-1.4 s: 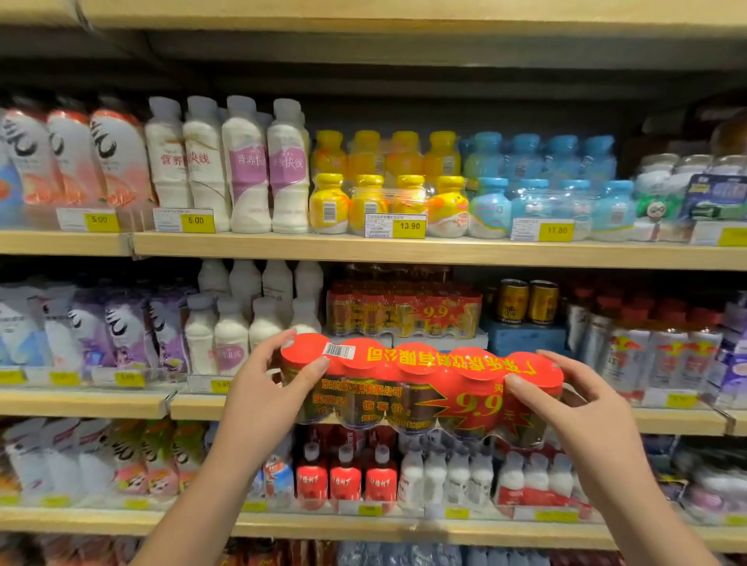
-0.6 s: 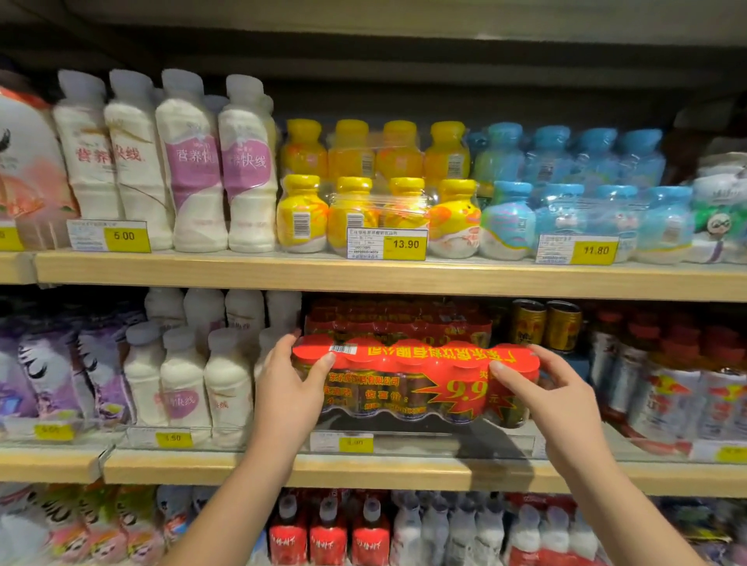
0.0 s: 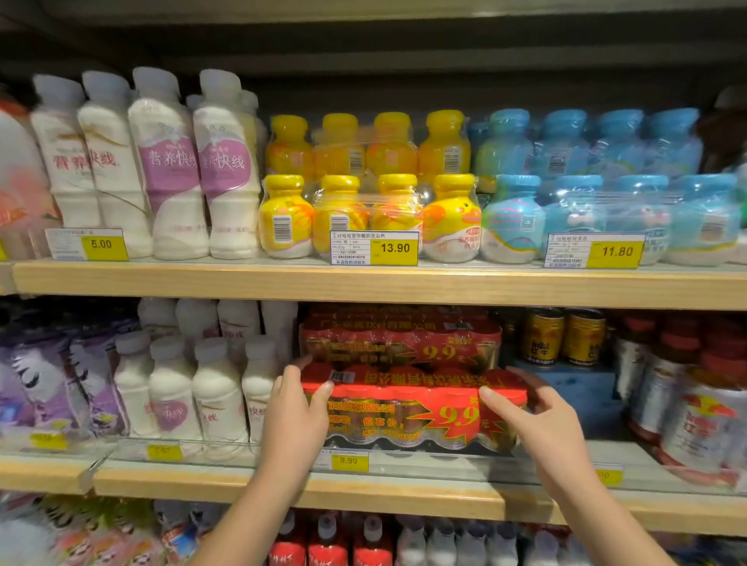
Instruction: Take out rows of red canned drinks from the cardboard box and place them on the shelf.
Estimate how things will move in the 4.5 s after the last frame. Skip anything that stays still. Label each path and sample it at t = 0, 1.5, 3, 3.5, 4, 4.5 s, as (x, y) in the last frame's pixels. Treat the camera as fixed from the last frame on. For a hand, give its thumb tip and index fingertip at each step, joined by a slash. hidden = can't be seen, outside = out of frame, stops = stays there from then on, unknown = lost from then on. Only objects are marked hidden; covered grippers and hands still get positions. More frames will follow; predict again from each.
red shrink-wrapped row of cans: (411, 406) (400, 424) hidden hidden hidden hidden
left hand: (326, 377)/(307, 384) (320, 426)/(298, 386) outside outside outside outside
right hand: (482, 395)/(502, 377) (475, 425)/(510, 387) outside outside outside outside

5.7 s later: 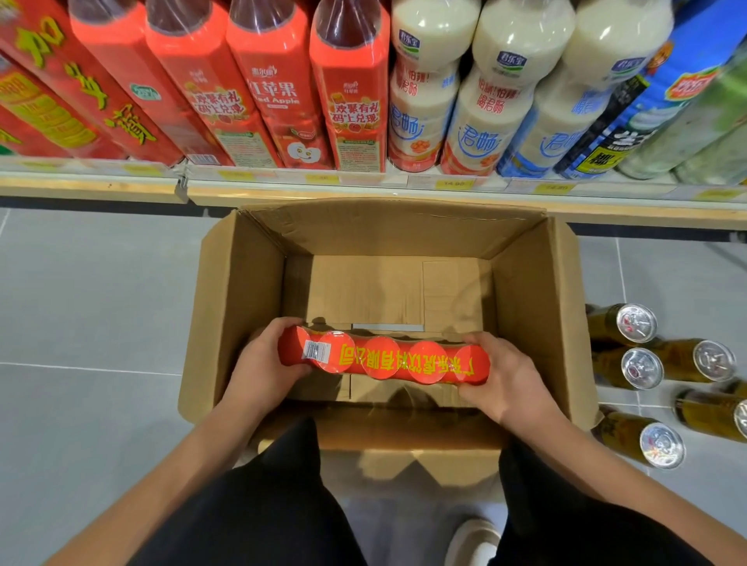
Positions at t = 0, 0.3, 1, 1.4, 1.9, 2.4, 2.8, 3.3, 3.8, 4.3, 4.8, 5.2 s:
red shrink-wrapped row of cans: (384, 356) (382, 356) (411, 295) hidden hidden hidden hidden hidden hidden hidden hidden hidden
left hand: (313, 367)/(298, 319) (312, 367)/(300, 320) (292, 307)/(264, 229) unknown
right hand: (454, 387)/(460, 341) (453, 390)/(457, 338) (531, 348)/(543, 272) unknown

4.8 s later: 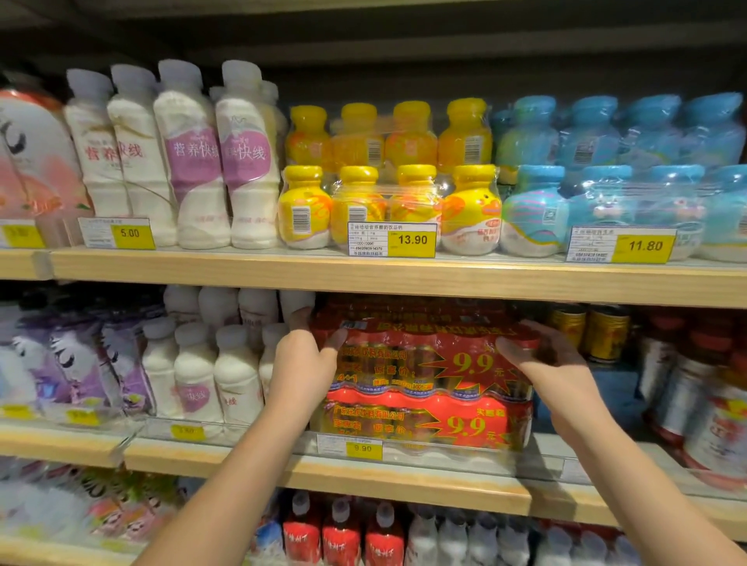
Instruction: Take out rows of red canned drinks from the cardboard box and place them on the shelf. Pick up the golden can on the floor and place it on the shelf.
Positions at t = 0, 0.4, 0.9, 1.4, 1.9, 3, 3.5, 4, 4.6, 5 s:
left hand: (330, 335)/(316, 357) (340, 326)/(315, 318) (346, 342)/(321, 344) (404, 346)/(377, 304) (609, 462)/(583, 381) outside outside outside outside outside
right hand: (498, 343)/(520, 317) (497, 344)/(525, 320) (505, 350)/(533, 322) (529, 357)/(564, 318) outside outside outside outside outside outside

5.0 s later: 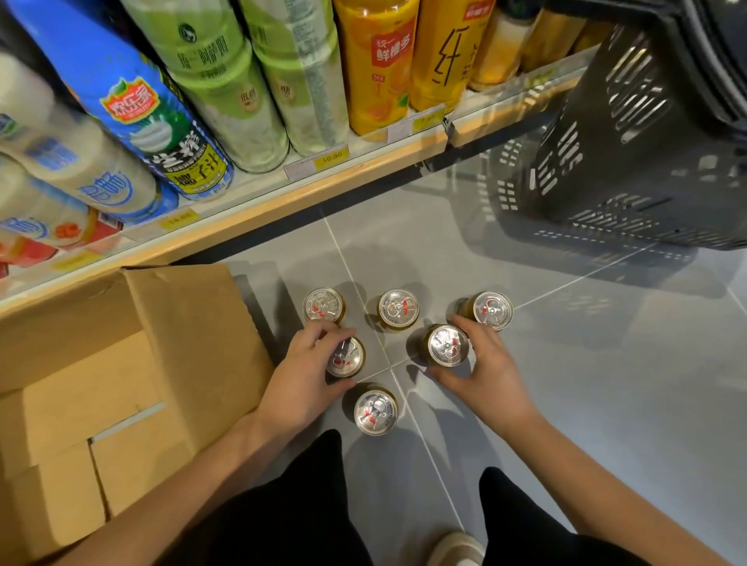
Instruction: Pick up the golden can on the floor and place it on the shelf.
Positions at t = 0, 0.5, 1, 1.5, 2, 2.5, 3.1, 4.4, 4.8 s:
golden can: (344, 356) (341, 356) (149, 166) hidden hidden hidden hidden hidden hidden
golden can: (446, 345) (444, 343) (528, 273) hidden hidden hidden hidden hidden hidden
left hand: (354, 383)/(353, 330) (354, 380)/(355, 330) (326, 312)/(289, 177) unknown
right hand: (430, 376)/(450, 322) (422, 365)/(440, 326) (481, 342)/(525, 227) unknown

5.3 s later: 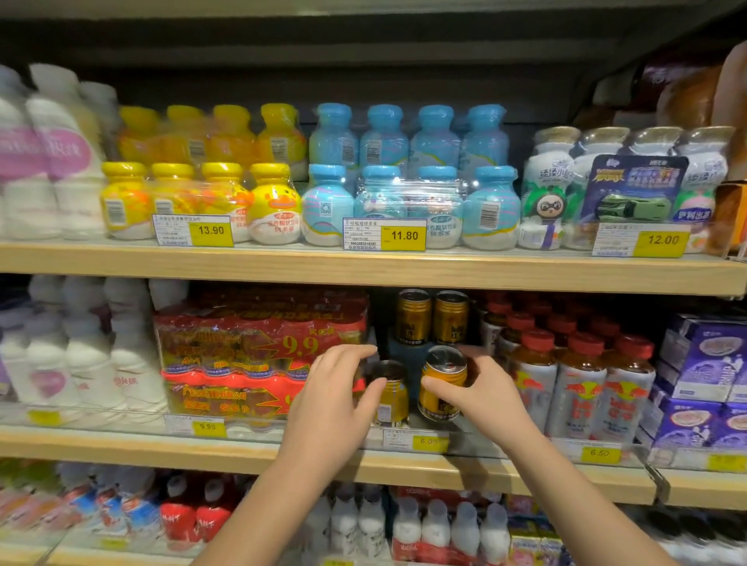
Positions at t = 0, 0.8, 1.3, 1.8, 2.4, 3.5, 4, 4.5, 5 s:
golden can: (442, 383) (428, 400) stops
golden can: outside outside outside outside outside outside outside (359, 514) (416, 396)
golden can: outside outside outside outside outside outside outside outside (503, 494)
left hand: (384, 375)/(377, 341) (336, 409)/(333, 367) outside/(484, 520) outside outside outside outside/(432, 558) (403, 536)/(375, 442) (444, 399)/(418, 343)
right hand: (424, 380)/(447, 354) (414, 390)/(445, 356) outside outside outside outside outside outside/(496, 509) (474, 496)/(504, 431)

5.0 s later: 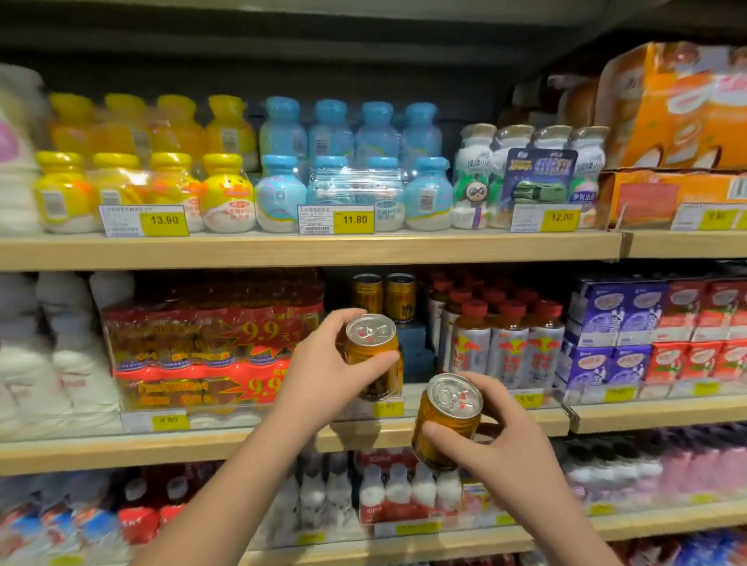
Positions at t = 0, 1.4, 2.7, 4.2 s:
golden can: (373, 356) (391, 321) (379, 321) hidden
golden can: (447, 420) (454, 339) (417, 356) hidden
left hand: (398, 358)/(374, 313) (405, 318)/(376, 297) (361, 344)/(335, 296) outside
right hand: (426, 431)/(447, 378) (430, 345)/(450, 311) (407, 368)/(428, 345) outside

